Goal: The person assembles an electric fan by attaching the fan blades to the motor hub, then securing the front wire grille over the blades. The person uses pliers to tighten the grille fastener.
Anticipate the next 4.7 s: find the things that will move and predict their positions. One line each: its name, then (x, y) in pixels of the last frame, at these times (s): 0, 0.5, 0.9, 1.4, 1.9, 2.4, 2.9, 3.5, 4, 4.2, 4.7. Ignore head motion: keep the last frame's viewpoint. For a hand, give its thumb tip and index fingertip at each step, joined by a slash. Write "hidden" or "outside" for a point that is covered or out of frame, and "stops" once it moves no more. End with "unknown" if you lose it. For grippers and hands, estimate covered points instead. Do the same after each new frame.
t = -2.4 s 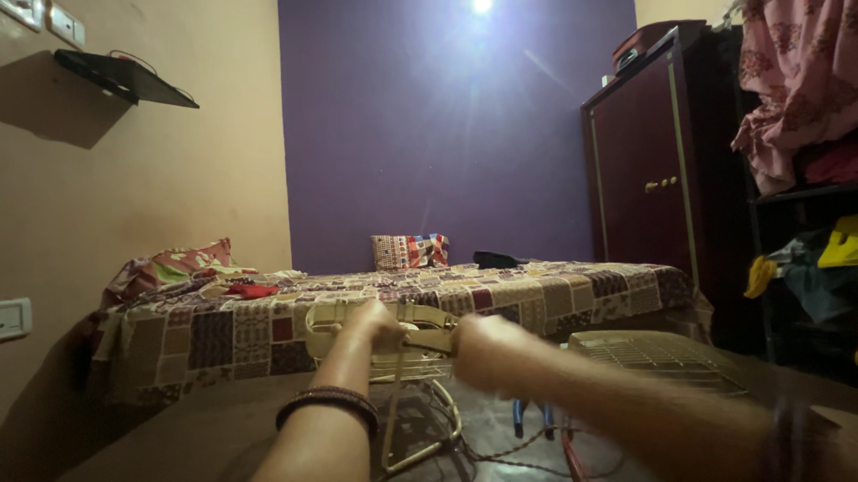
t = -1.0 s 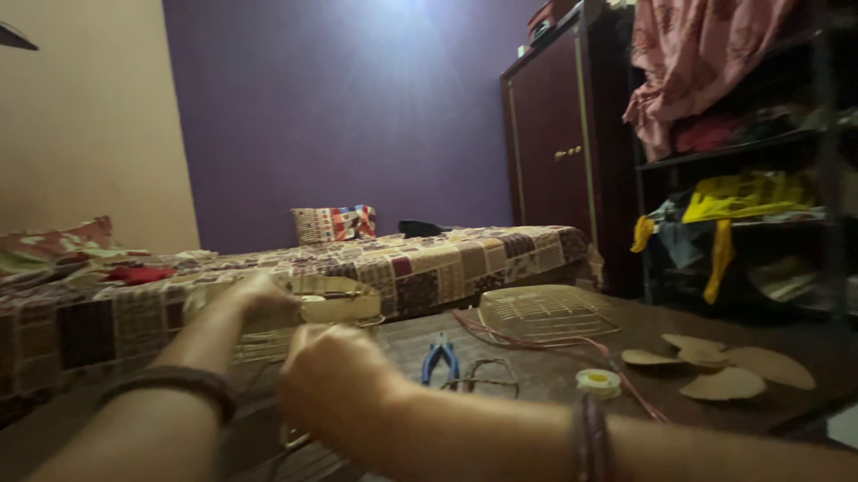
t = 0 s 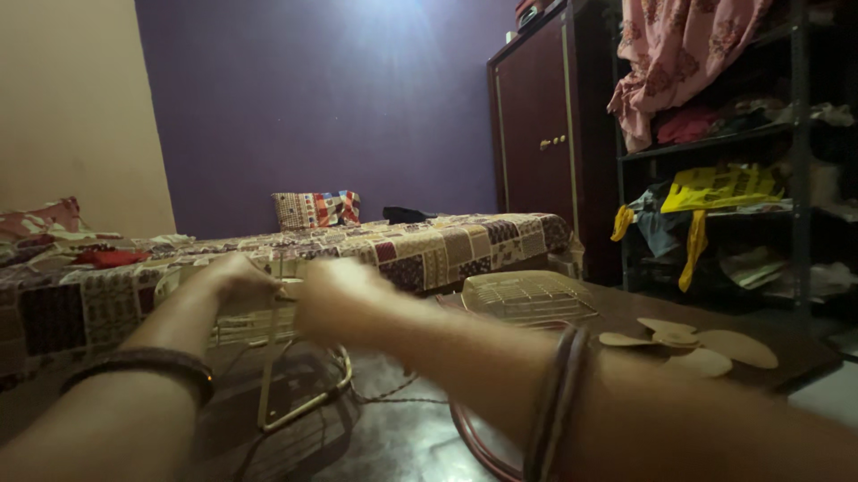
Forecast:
screwdriver: hidden (324, 306) (328, 319) (295, 314) (308, 305) (332, 303) (311, 301) (310, 299) (284, 306) (310, 305) (301, 301)
right hand: (323, 339)/(336, 333) (360, 327)/(372, 318) (330, 320)/(337, 325) (315, 377)/(326, 354) (346, 333)/(348, 314) (345, 314)/(347, 309) (349, 325)/(358, 318) (352, 328)/(357, 314) (299, 333)/(295, 319) (307, 296)/(312, 312) (340, 322)/(354, 314)

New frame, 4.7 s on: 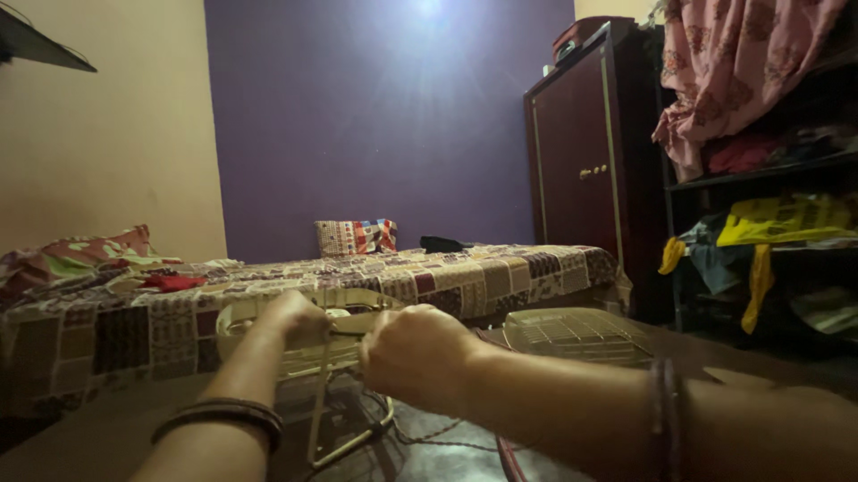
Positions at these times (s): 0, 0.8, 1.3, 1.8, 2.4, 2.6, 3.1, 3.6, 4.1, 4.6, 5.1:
screwdriver: (365, 337) (381, 326) (395, 354) (378, 340) (383, 352) (386, 355) (460, 278) (518, 365) (524, 385) hidden hidden
left hand: (335, 324)/(328, 332) (340, 325)/(332, 331) (337, 326)/(329, 331) (336, 327)/(331, 336) (327, 329)/(319, 340) (327, 328)/(319, 336) (376, 282)/(369, 280) (502, 341)/(494, 329) (492, 360)/(486, 347) (446, 312)/(428, 302) (325, 297)/(311, 337)
right hand: (401, 361)/(415, 353) (413, 341)/(429, 335) (395, 348)/(397, 372) (402, 384)/(416, 378) (388, 355)/(392, 362) (388, 348)/(384, 357) (472, 282)/(460, 287) (531, 368)/(528, 372) (535, 402)/(532, 401) (457, 349)/(439, 313) (396, 352)/(384, 315)

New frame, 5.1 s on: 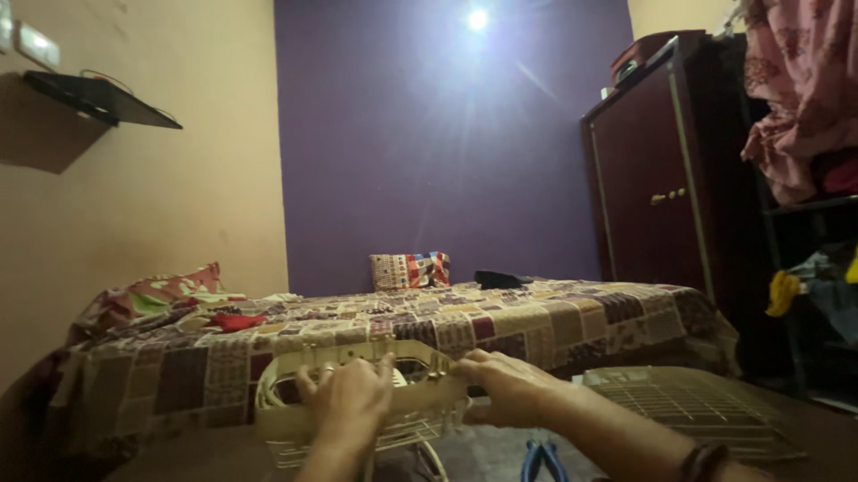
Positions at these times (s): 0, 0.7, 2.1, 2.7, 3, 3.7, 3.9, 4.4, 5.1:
cream fan body with motor and rear cage: (365, 399) (378, 400) (398, 405) (388, 404) stops
beige fan blade rotor: outside outside outside outside outside outside outside outside (518, 335)
left hand: (387, 354)/(373, 398) (336, 366)/(310, 352) (323, 395)/(308, 379) (519, 335)/(520, 330) (710, 404)/(702, 386) outside outside (705, 439)/(694, 437) (430, 328)/(415, 291)
right hand: (467, 424)/(451, 377) (397, 433)/(406, 421) (494, 402)/(495, 403) (562, 406)/(560, 386) (761, 445)/(752, 430) outside outside (796, 405)/(826, 373) (551, 323)/(543, 338)

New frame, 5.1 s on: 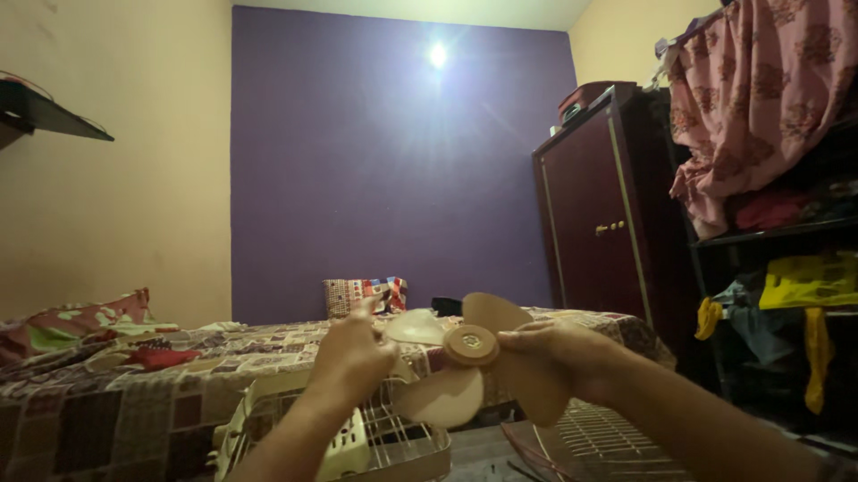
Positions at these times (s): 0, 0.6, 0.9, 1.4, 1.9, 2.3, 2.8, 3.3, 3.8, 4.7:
beige fan blade rotor: (471, 345) (382, 344) (358, 365) (350, 377) (345, 389) (352, 383) (352, 392) stops
left hand: (387, 342)/(372, 305) (328, 331)/(328, 348) (310, 353)/(301, 358) (306, 366)/(292, 361) (304, 379)/(300, 376) (315, 374)/(320, 380) (321, 375)/(318, 381) (325, 378)/(310, 370) (336, 369)/(313, 344) (351, 373)/(337, 361)
right hand: (505, 332)/(499, 348) (416, 331)/(420, 340) (388, 357)/(390, 359) (381, 369)/(383, 366) (386, 380)/(389, 371) (399, 373)/(392, 368) (395, 379)/(394, 376) (388, 362)/(409, 349) (399, 360)/(400, 353) (397, 363)/(404, 350)

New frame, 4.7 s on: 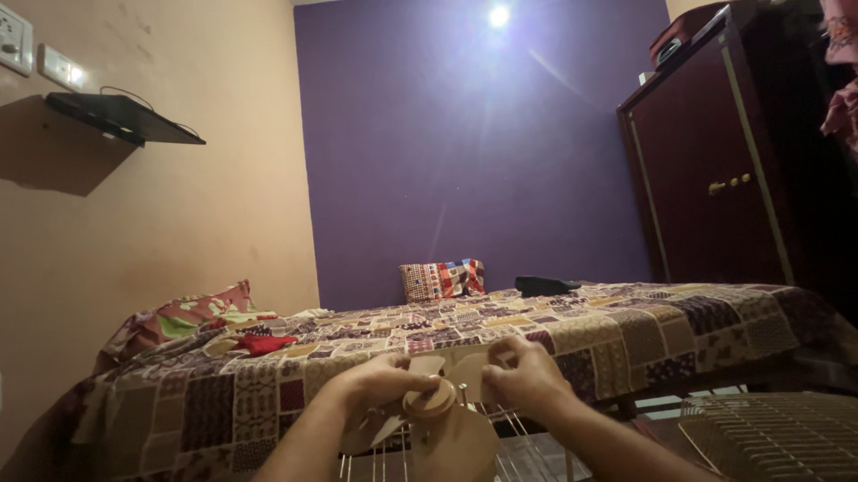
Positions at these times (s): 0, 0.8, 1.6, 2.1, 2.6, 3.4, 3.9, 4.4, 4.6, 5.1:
beige fan blade rotor: (429, 398) (433, 391) (451, 373) (454, 379) (464, 366) (458, 382) stops
left hand: (435, 382)/(417, 368) (441, 378)/(419, 359) (444, 360)/(437, 356) (447, 367)/(443, 366) (451, 355)/(451, 369) (445, 366)/(442, 361) (444, 371)/(421, 363) (443, 375)/(423, 374) (448, 381)/(435, 377) (453, 381)/(424, 384)
right hand: (486, 373)/(491, 357) (484, 371)/(495, 364) (500, 350)/(504, 340) (503, 356)/(507, 342) (506, 361)/(494, 349) (475, 360)/(467, 354) (440, 412)/(440, 373) (446, 411)/(448, 388) (447, 410)/(455, 387) (456, 401)/(456, 384)

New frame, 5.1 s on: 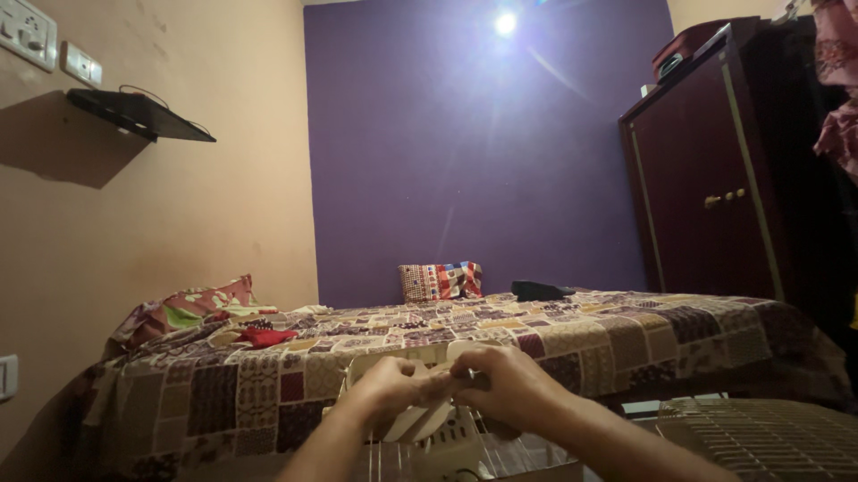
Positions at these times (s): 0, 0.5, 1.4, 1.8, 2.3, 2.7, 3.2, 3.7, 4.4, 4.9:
left hand: (451, 376)/(423, 378) (447, 385)/(426, 379) (459, 386)/(430, 374) (458, 383)/(431, 393) (449, 380)/(413, 398) (438, 400)/(415, 372) (433, 409)/(429, 373) (436, 405)/(423, 375) (444, 395)/(408, 374) (430, 364)/(394, 380)
right hand: (454, 393)/(454, 378) (456, 404)/(453, 374) (455, 396)/(456, 381) (451, 400)/(451, 375) (449, 397)/(455, 371) (458, 406)/(452, 388) (459, 395)/(450, 372) (461, 402)/(446, 381) (469, 381)/(453, 367) (468, 385)/(463, 354)

